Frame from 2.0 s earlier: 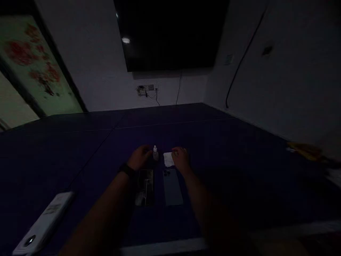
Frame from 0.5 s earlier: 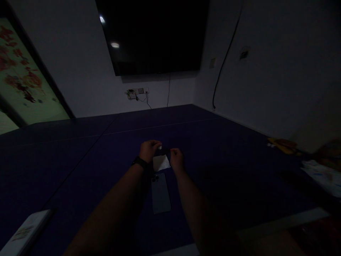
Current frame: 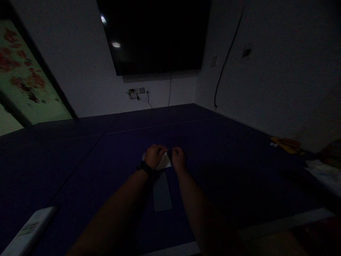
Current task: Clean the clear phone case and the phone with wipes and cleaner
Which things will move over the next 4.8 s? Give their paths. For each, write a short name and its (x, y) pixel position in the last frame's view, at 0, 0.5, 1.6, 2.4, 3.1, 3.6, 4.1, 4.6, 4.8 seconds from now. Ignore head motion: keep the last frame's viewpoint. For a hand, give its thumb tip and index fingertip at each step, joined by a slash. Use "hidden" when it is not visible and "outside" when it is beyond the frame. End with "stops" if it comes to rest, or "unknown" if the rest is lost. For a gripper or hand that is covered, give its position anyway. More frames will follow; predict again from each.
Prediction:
small white bottle cap: (166, 154) (157, 155) (149, 142) (143, 147) (143, 152) stops
white wipe: (165, 161) (165, 161) (165, 161) (165, 161) (165, 161) (161, 161) (149, 164) (130, 169) (137, 166)
clear phone case: (134, 195) (134, 195) (134, 195) (134, 195) (134, 195) (134, 189) (139, 184) (145, 187) (144, 186)
left hand: (165, 150)/(167, 152) (156, 152)/(158, 154) (150, 138)/(149, 140) (143, 143)/(143, 145) (141, 163)/(134, 160) (136, 174)/(137, 181) (132, 166)/(141, 161) (137, 170)/(146, 166) (137, 167)/(146, 167)

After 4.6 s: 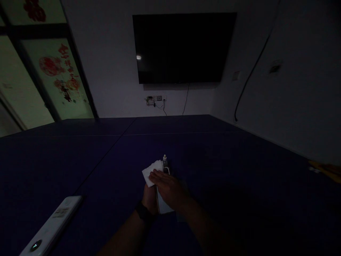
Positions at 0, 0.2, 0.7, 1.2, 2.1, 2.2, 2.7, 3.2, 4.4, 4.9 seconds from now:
white wipe: (152, 172) (158, 169) (156, 171) (155, 173) (159, 175) (157, 176) (163, 176) (158, 175) (155, 181) (161, 176)
clear phone case: (164, 193) (164, 191) (164, 193) (162, 192) (163, 192) (162, 191) (161, 188) (163, 190) (159, 188) (160, 187)
left hand: (156, 175)/(165, 172) (157, 171)/(166, 172) (156, 172)/(167, 171) (146, 170)/(161, 168) (147, 169)/(165, 169) (146, 169)/(164, 168) (145, 168)/(163, 167) (147, 167)/(165, 166) (145, 167)/(162, 164) (145, 167)/(162, 164)
right hand: (159, 184)/(146, 177) (164, 182)/(151, 174) (161, 182)/(151, 171) (152, 196)/(152, 173) (157, 190)/(154, 173) (155, 194)/(153, 174) (157, 196)/(153, 175) (161, 182)/(152, 175) (159, 187)/(149, 181) (160, 187)/(150, 181)

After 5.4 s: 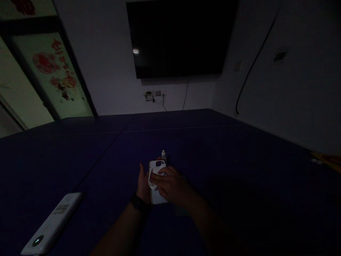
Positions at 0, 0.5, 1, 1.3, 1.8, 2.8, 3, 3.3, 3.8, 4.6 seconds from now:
white wipe: (154, 177) (160, 172) (154, 177) (159, 172) (155, 175) (158, 175) (155, 180) (158, 179) (173, 158) (165, 166)
right hand: (159, 183)/(149, 179) (159, 183)/(151, 179) (157, 186)/(148, 183) (160, 183)/(151, 179) (160, 186)/(150, 182) (162, 184)/(152, 181) (161, 186)/(150, 184) (161, 185)/(151, 185) (174, 167)/(164, 160) (166, 179)/(157, 175)

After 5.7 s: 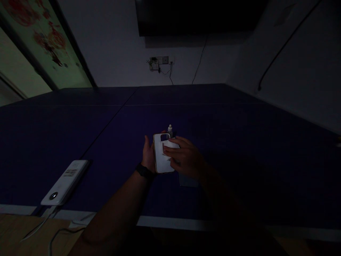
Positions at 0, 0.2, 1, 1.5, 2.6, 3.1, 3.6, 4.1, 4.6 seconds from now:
white wipe: (168, 148) (169, 144) (169, 148) (166, 144) (165, 144) (158, 151) (160, 147) (157, 152) (161, 151)
right hand: (170, 156)/(159, 153) (170, 154)/(160, 150) (169, 156)/(159, 153) (168, 154)/(158, 149) (169, 153)/(158, 149) (164, 161)/(153, 157) (164, 160)/(154, 155) (163, 161)/(153, 158) (163, 161)/(154, 158)

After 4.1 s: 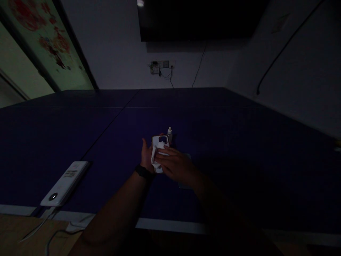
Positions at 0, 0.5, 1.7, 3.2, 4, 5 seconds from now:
white wipe: (157, 154) (161, 153) (168, 142) (163, 148) (152, 158) (153, 159)
right hand: (162, 164)/(152, 160) (163, 163)/(154, 160) (177, 147)/(168, 143) (161, 163)/(157, 154) (159, 176)/(149, 164) (157, 184)/(151, 168)

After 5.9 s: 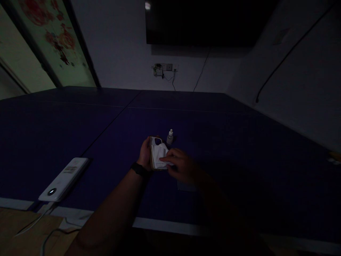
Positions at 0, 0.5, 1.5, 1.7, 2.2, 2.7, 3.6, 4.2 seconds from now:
white wipe: (160, 155) (158, 150) (173, 148) (165, 158) (179, 138) (164, 157) (164, 156) (163, 159)
clear phone case: (158, 153) (154, 151) (157, 160) stops
left hand: (151, 136)/(160, 139) (146, 137)/(157, 139) (158, 138)/(168, 144) (159, 138)/(168, 143) (158, 139)/(168, 150) (162, 140)/(170, 150) (162, 140)/(168, 148) (161, 139)/(166, 148)
right hand: (166, 166)/(158, 160) (157, 170)/(153, 162) (176, 148)/(172, 147) (163, 164)/(162, 154) (179, 149)/(171, 143) (167, 163)/(162, 166) (167, 165)/(161, 169) (165, 170)/(160, 174)

